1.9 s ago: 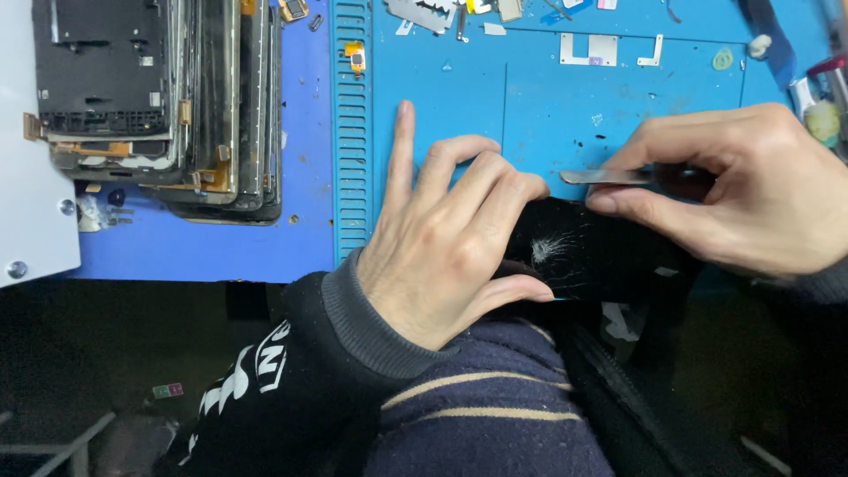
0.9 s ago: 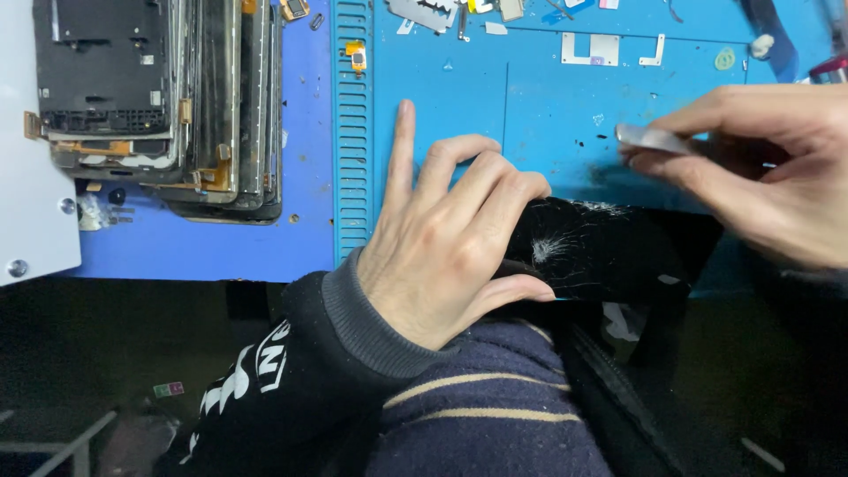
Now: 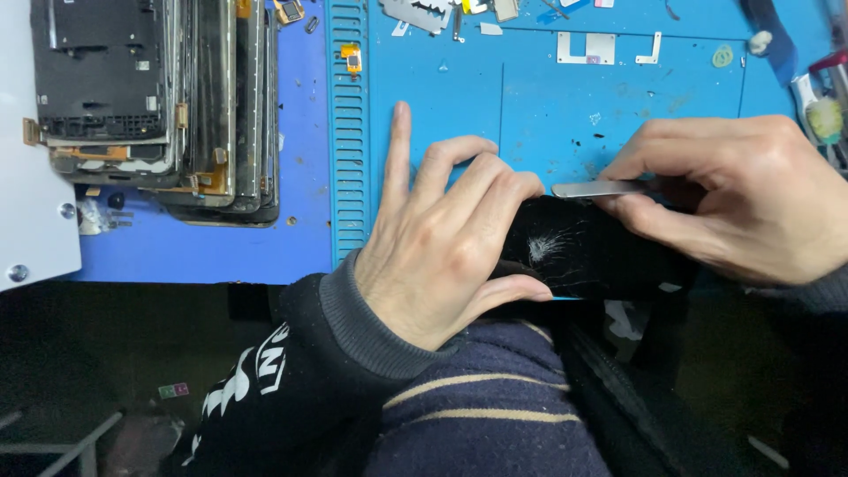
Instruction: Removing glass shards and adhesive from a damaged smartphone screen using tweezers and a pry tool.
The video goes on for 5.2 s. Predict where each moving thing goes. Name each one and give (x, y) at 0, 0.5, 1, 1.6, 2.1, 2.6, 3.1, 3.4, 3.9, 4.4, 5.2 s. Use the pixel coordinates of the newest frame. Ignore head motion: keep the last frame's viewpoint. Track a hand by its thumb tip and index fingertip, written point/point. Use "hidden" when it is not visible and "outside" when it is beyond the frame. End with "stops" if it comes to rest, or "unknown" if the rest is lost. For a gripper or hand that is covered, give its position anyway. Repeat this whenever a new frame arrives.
flat metal pry tool: (643, 187) (698, 133) (710, 132) (621, 170) (617, 176) (612, 178) (657, 129) (666, 124) (664, 162) (626, 184) (664, 153)
right hand: (615, 205)/(611, 178) (653, 141)/(652, 129) (672, 149)/(663, 124) (601, 194)/(594, 171) (594, 200)/(589, 185) (590, 202)/(583, 180) (635, 142)/(648, 132) (644, 141)/(658, 125) (626, 172)/(616, 148) (602, 199)/(590, 183) (612, 164)/(629, 138)

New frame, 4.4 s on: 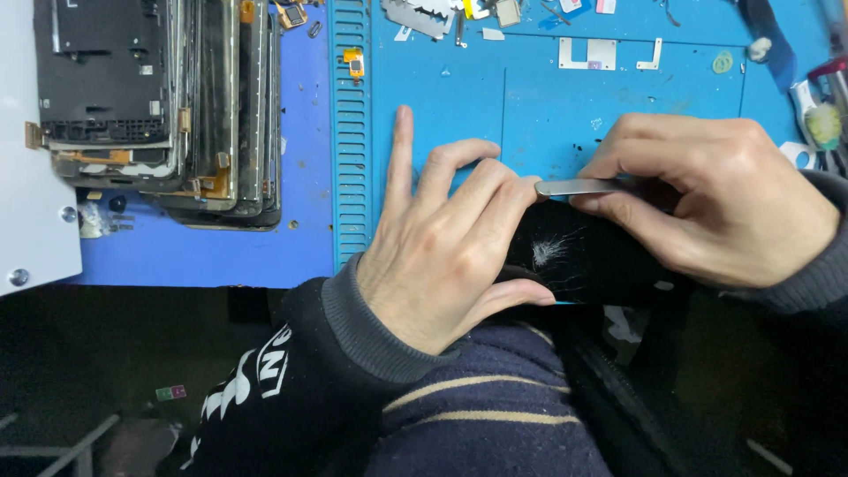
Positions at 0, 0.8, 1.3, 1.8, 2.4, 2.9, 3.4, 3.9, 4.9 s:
flat metal pry tool: (625, 186) (663, 155) (684, 164) (663, 163) (629, 188) (621, 188) (628, 174) (617, 182) (788, 177)
left hand: (545, 307)/(527, 182) (545, 305)/(535, 191) (546, 304)/(537, 189) (547, 305)/(533, 190) (545, 306)/(533, 191) (544, 306)/(535, 195) (547, 306)/(535, 196) (549, 309)/(534, 198) (564, 296)/(544, 184)
right hand: (601, 201)/(590, 185) (612, 166)/(629, 140) (641, 173)/(631, 155) (631, 171)/(615, 147) (598, 207)/(593, 191) (602, 190)/(602, 183) (598, 205)/(590, 173) (596, 191)/(599, 181) unknown

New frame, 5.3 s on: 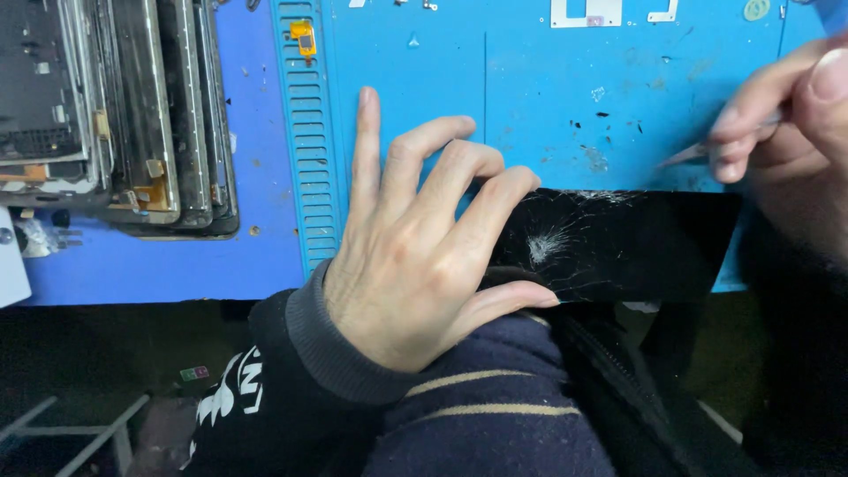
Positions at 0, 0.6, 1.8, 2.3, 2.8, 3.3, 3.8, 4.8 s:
pointed metal tweezers: (755, 129) (735, 110) (709, 107) (707, 106) (718, 107) (711, 104) (717, 104) (705, 103)
left hand: (551, 308)/(526, 183) (549, 301)/(544, 183) (543, 304)/(563, 184) (543, 306)/(563, 184) (541, 310)/(561, 186) stops
right hand: (839, 82)/(740, 147) (730, 105)/(723, 87) (700, 97)/(701, 86) (698, 98)/(700, 86) (696, 105)/(712, 81) (681, 103)/(692, 86) (689, 107)/(696, 82) (670, 107)/(681, 93)

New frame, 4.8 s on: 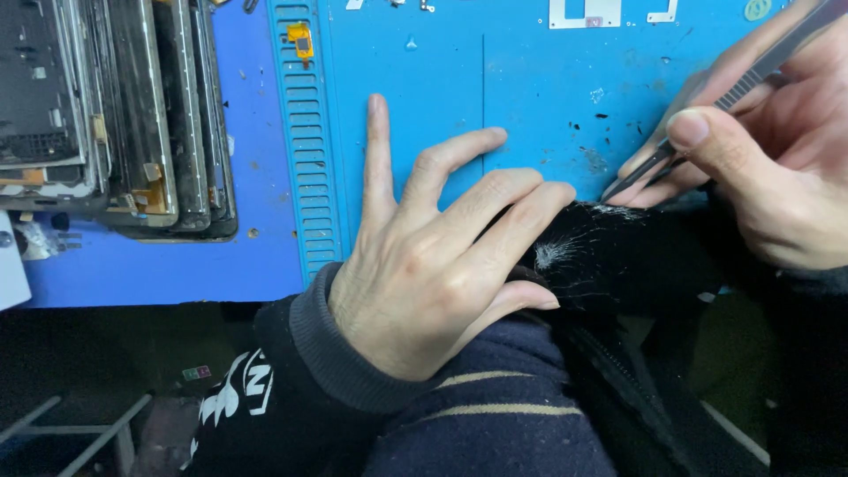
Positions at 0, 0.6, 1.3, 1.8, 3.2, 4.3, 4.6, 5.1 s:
right hand: (682, 109)/(693, 95) (693, 114)/(706, 95) (691, 109)/(704, 93) (694, 110)/(708, 92) (693, 109)/(716, 82) (691, 111)/(705, 86) (687, 112)/(694, 95) (697, 111)/(709, 94)

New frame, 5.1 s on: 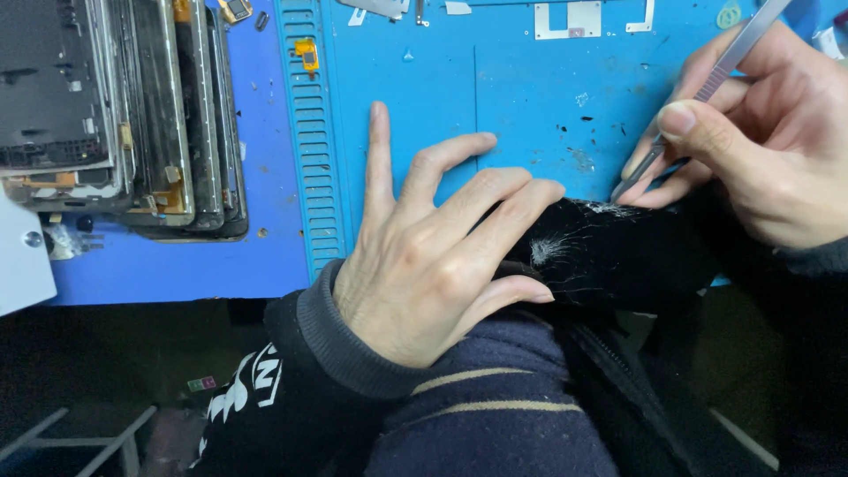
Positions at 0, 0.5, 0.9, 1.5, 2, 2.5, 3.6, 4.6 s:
pointed metal tweezers: (700, 99) (703, 97) (718, 93) (697, 103) (708, 100) (656, 304) (648, 302) (828, 138)
left hand: (542, 305)/(552, 190) (542, 306)/(551, 190) (541, 306)/(550, 190) (541, 304)/(550, 189) (539, 305)/(548, 189) (533, 299)/(533, 185) (541, 303)/(539, 186) (556, 311)/(551, 180)
right hand: (674, 108)/(685, 91) (681, 101)/(689, 97) (698, 88)/(709, 78) (674, 107)/(689, 87) (690, 95)/(706, 81) (648, 292)/(669, 276) (616, 282)/(641, 280) (720, 145)/(748, 126)

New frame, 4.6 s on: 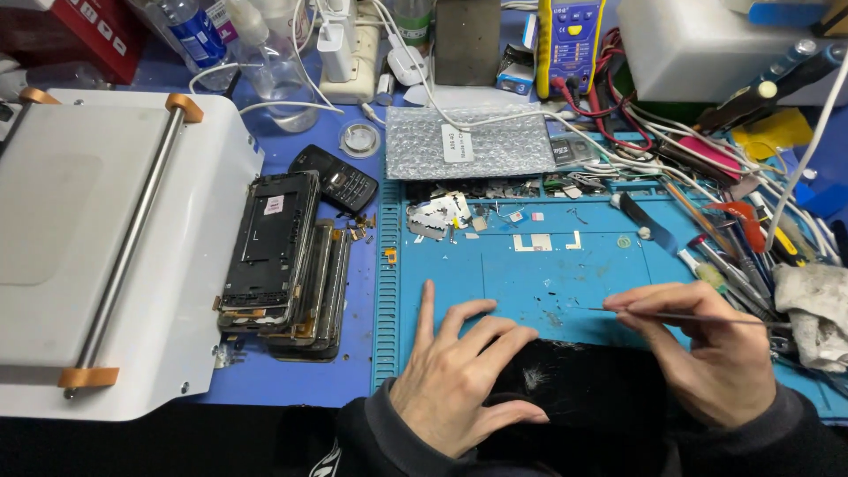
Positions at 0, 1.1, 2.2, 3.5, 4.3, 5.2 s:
pointed metal tweezers: (682, 317) (712, 288) (717, 267) (637, 287) (630, 289) (650, 283)
right hand: (631, 321)/(639, 310) (650, 298)/(639, 288) (672, 281)/(650, 276) (639, 279)/(632, 273) (626, 290)/(625, 270) (663, 270)/(630, 261)

